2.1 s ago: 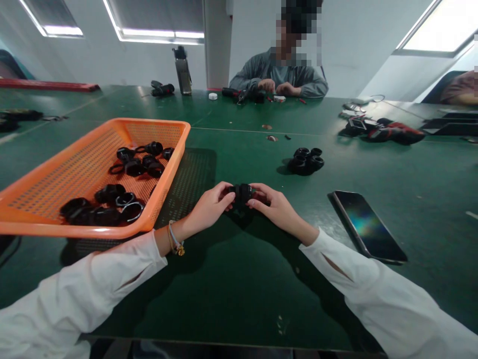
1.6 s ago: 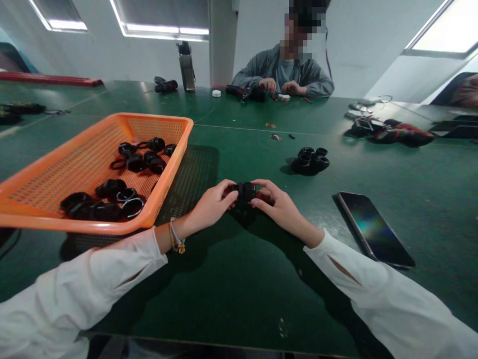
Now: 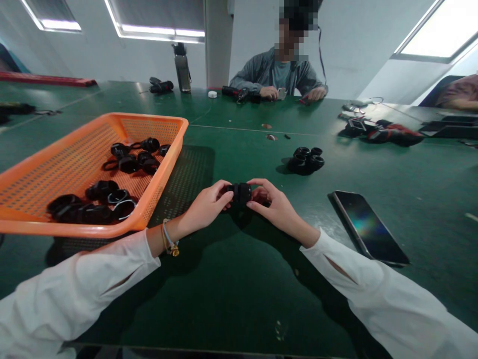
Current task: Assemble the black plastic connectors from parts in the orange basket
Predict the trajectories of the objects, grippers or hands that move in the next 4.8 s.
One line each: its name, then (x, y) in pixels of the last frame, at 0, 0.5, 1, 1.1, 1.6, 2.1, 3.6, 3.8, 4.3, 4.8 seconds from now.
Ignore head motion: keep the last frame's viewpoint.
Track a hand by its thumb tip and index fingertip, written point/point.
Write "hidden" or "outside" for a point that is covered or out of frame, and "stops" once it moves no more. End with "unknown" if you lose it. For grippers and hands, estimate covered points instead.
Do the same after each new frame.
left hand: (233, 192)/(235, 192) (233, 192)/(234, 192) (233, 193)/(234, 192) (233, 193)/(234, 193) (233, 193)/(234, 192) (233, 192)/(235, 193) (239, 206)/(238, 190) (240, 202)/(237, 187) (241, 202)/(239, 198) (241, 209)/(237, 196)
right hand: (247, 203)/(245, 186) (247, 202)/(245, 187) (246, 204)/(245, 188) (246, 205)/(244, 188) (247, 204)/(244, 187) (246, 203)/(244, 188) (244, 201)/(241, 196) (244, 199)/(240, 196) (244, 205)/(238, 189) (244, 202)/(240, 197)

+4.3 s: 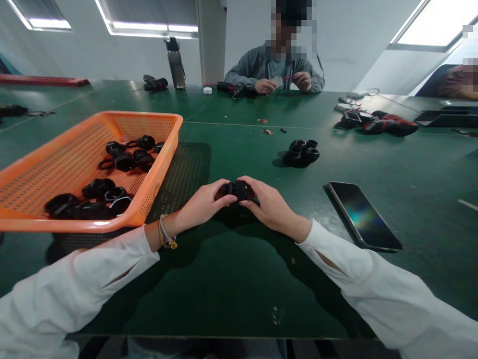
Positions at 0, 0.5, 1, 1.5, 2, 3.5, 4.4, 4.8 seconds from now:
left hand: (237, 197)/(235, 193) (238, 204)/(234, 191) (220, 171)/(229, 188) (221, 183)/(225, 189) (221, 183)/(225, 189) (223, 176)/(224, 188) (224, 177)/(228, 185) (224, 173)/(226, 185)
right hand: (241, 200)/(234, 184) (240, 196)/(236, 192) (235, 205)/(231, 186) (231, 203)/(228, 187) (233, 195)/(231, 187) (232, 184)/(232, 198) (231, 181)/(233, 181) (235, 171)/(231, 190)

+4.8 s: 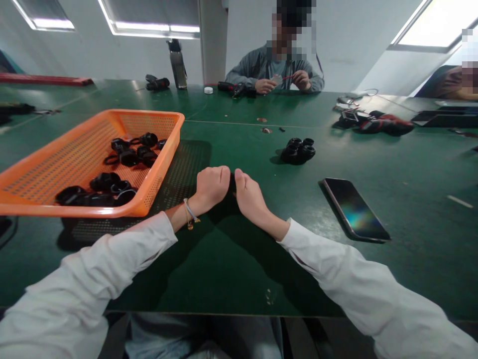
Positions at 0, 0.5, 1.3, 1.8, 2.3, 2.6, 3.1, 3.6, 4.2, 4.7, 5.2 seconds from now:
right hand: (233, 166)/(229, 186) (228, 175)/(230, 175) (226, 182)/(229, 177) (230, 176)/(230, 178) (230, 188)/(228, 175) (230, 181)/(229, 176) (231, 177)/(230, 180) (232, 188)/(228, 173) (229, 177)/(230, 185) (232, 188)/(223, 172) (227, 188)/(227, 173)

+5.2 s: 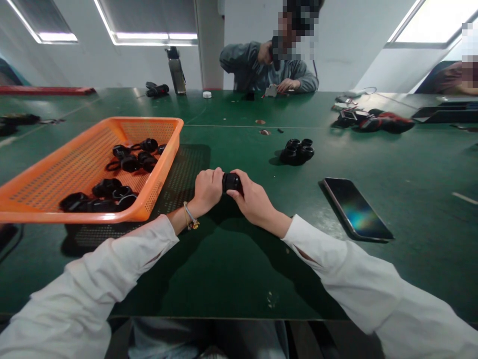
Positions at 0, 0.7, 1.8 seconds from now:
right hand: (228, 191)/(228, 176) (230, 191)/(226, 174) (230, 178)/(228, 189)

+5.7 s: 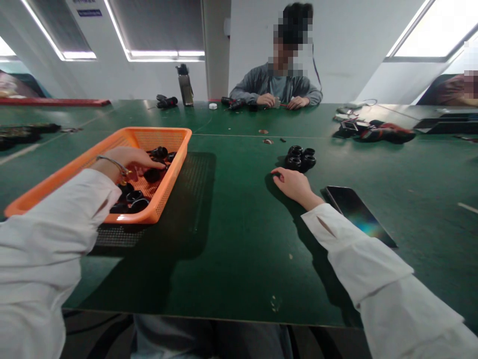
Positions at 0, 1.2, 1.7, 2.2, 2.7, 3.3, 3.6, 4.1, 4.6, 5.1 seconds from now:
black plastic connector cap: (161, 154) (166, 152) (159, 145) (152, 138) (253, 190) (246, 191) (246, 189) (247, 187) (247, 193) (243, 196)
right hand: (276, 177)/(272, 175) (274, 178)/(270, 175) (274, 178)/(270, 175) (274, 178)/(270, 175) (273, 178)/(270, 175) (271, 179)/(265, 175) (245, 192)/(241, 177) (249, 193)/(243, 178) (249, 202)/(238, 182) (244, 206)/(234, 190)

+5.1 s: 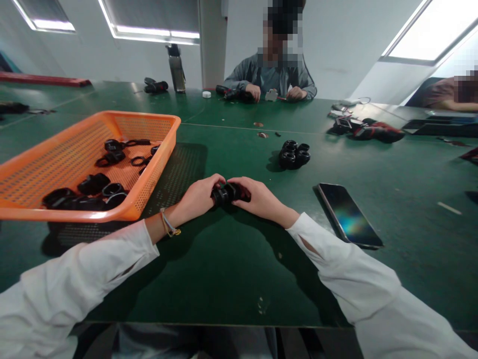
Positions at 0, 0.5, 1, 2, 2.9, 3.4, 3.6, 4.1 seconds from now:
black plastic connector cap: (234, 191) (231, 194) (228, 195) (227, 198) stops
left hand: (216, 195)/(225, 186) (217, 198)/(221, 199) (214, 198)/(220, 200) (212, 196)/(215, 199) (214, 197)/(216, 201) stops
right hand: (234, 202)/(224, 185) (225, 207)/(220, 189) (231, 205)/(221, 184) (231, 207)/(220, 188) stops

